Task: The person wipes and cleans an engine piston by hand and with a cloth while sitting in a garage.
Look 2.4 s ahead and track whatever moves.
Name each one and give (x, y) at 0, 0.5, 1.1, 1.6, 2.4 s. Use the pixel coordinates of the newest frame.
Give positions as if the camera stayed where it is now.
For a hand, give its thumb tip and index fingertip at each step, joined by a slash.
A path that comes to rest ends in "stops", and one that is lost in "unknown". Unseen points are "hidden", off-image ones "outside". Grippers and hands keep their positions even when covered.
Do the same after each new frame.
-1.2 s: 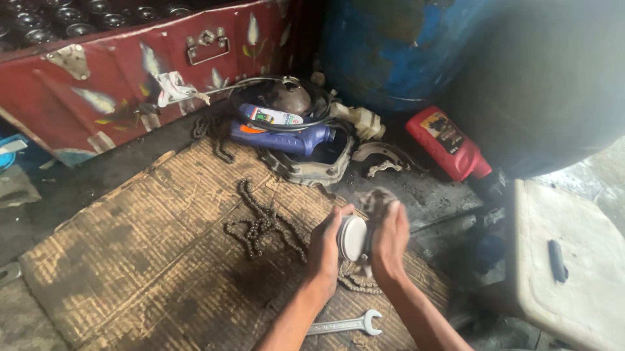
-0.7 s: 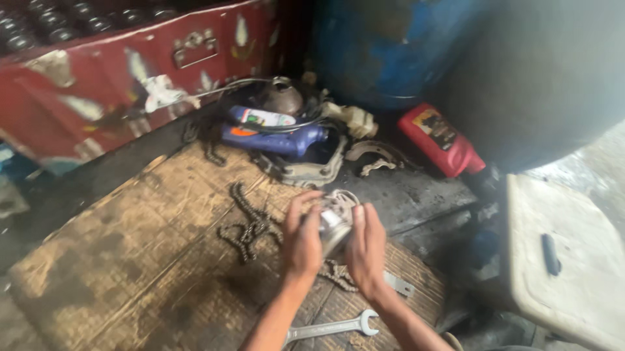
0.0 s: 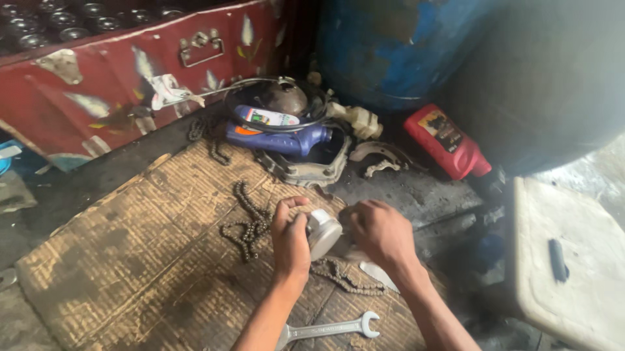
silver engine piston: (323, 234) (327, 235) (308, 232) (293, 230) (292, 222)
dirty grey cloth: (348, 230) (348, 223) (314, 220) (305, 211) (346, 214)
left hand: (304, 211)/(307, 199) (308, 214)/(308, 205) (292, 203)/(306, 202) (272, 213)/(282, 207) (264, 205)/(286, 201)
right hand: (347, 207)/(350, 206) (344, 238)/(345, 221) (320, 223)/(326, 203) (327, 223)/(324, 193) (337, 225)/(341, 200)

